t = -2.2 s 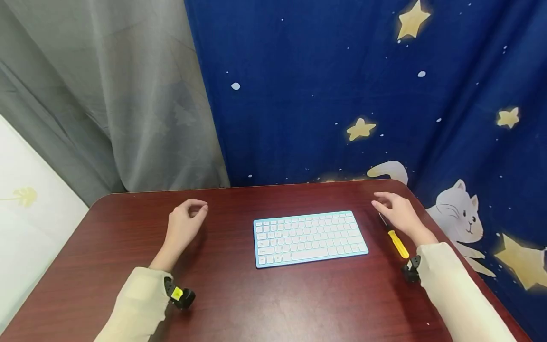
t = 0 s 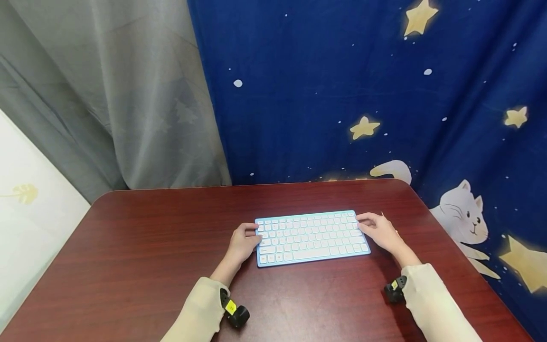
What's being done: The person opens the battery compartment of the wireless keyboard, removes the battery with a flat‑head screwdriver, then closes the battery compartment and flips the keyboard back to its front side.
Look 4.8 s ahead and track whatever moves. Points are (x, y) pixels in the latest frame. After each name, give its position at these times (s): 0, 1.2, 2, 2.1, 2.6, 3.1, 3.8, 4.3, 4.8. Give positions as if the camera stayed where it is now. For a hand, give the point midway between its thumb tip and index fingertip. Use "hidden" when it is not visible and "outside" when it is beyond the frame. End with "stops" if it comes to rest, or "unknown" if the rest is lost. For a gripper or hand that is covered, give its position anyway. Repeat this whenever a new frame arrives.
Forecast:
light blue wireless keyboard: (312, 237) (312, 238) (313, 235) (313, 234) (314, 233) (314, 231) (310, 226) (307, 226) (306, 223)
left hand: (255, 233) (252, 234) (252, 226) (252, 225) (254, 219) (254, 214) (247, 209) stops
right hand: (354, 222) (354, 223) (355, 220) (355, 220) (356, 219) (357, 218) (351, 215) (346, 221) (330, 229)

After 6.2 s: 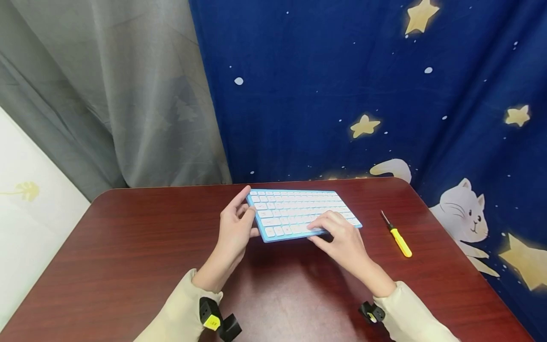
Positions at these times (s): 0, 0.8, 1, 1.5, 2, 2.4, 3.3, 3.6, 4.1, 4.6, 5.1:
light blue wireless keyboard: (303, 214) (307, 206) (307, 205) (302, 199) (304, 194) (307, 190) (307, 187) (310, 186) (310, 182) stops
left hand: (247, 197) (259, 191) (263, 188) (268, 176) (276, 164) (281, 158) (282, 163) (281, 173) (280, 184) (282, 201) (277, 214)
right hand: (304, 234) (317, 225) (318, 225) (318, 218) (320, 214) (319, 211) (318, 205) (319, 203) (316, 198) (318, 195) (319, 192)

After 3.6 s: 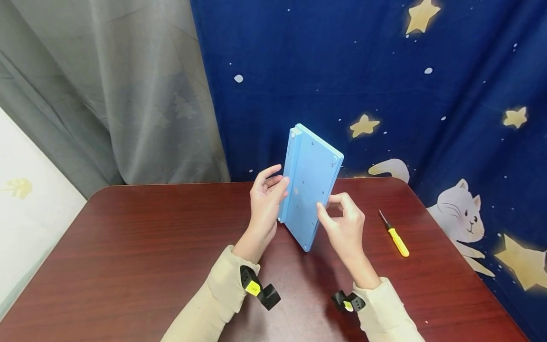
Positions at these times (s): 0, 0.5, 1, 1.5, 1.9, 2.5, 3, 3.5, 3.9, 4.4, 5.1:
light blue wireless keyboard: (309, 186) (308, 182) (309, 179) (309, 178) (311, 177) (316, 175) (317, 176) (313, 180) (304, 185) (300, 192) (302, 202)
light blue battery cover: hidden hidden hidden hidden hidden (320, 125) (323, 128) (327, 134) (323, 141) (322, 151) (330, 168)
left hand: (280, 173) (279, 184) (281, 201) (276, 214) (271, 217) (266, 215) (261, 214) (252, 210) (243, 208) (235, 210) (236, 206)
right hand: (318, 203) (315, 198) (317, 195) (318, 192) (319, 192) (327, 192) (328, 192) (329, 194) (335, 193) (354, 187) (354, 188)

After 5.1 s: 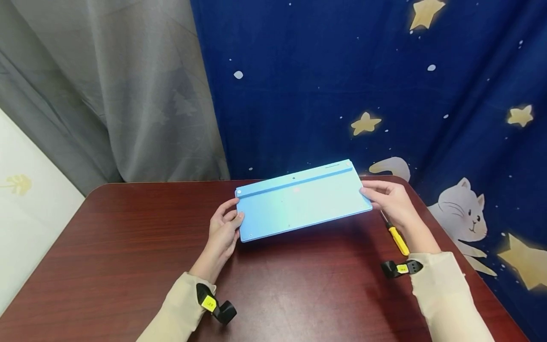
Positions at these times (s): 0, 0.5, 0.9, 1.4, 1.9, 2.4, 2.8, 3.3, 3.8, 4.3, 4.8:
light blue wireless keyboard: (303, 201) (306, 208) (309, 213) (312, 223) (312, 231) stops
light blue battery cover: (332, 167) (336, 180) (339, 188) (339, 202) (339, 208) stops
left hand: (236, 206) (242, 207) (249, 212) (255, 222) (256, 229) (255, 230) (259, 218) (289, 205) (318, 207) (332, 212) (331, 213)
right hand: (356, 188) (356, 200) (359, 208) (358, 221) (356, 228) stops

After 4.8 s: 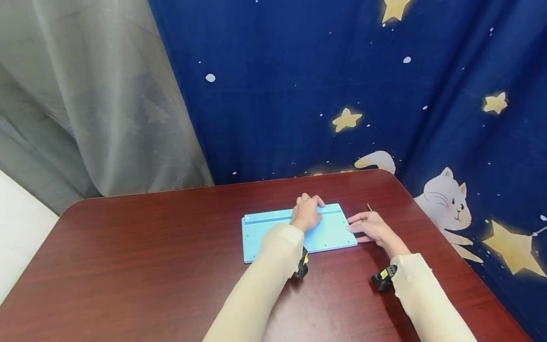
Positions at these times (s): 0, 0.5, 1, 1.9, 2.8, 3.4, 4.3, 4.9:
light blue battery cover: (328, 207) (328, 207) (329, 206) (329, 206) (328, 206) (326, 207) (313, 202) (299, 201)
left hand: (318, 212) (321, 209) (321, 210) (321, 210) (321, 210) (318, 205) (304, 199) (290, 198)

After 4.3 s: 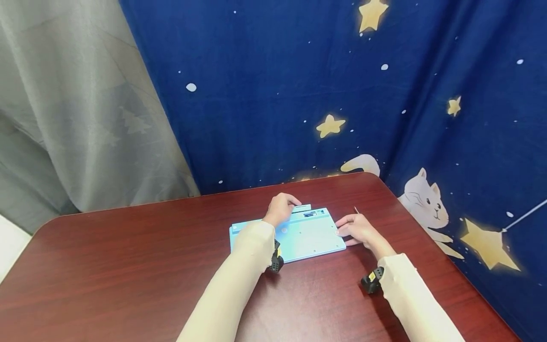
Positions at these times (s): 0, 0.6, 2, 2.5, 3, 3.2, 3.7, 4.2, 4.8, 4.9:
light blue battery cover: (301, 208) (287, 208) stops
left hand: (292, 205) (278, 205) (273, 206) (283, 210) (285, 217) stops
right hand: (333, 231) (332, 232) (332, 232) (332, 231) (332, 231) (332, 231) (331, 229) (339, 219) (362, 217) (363, 218)

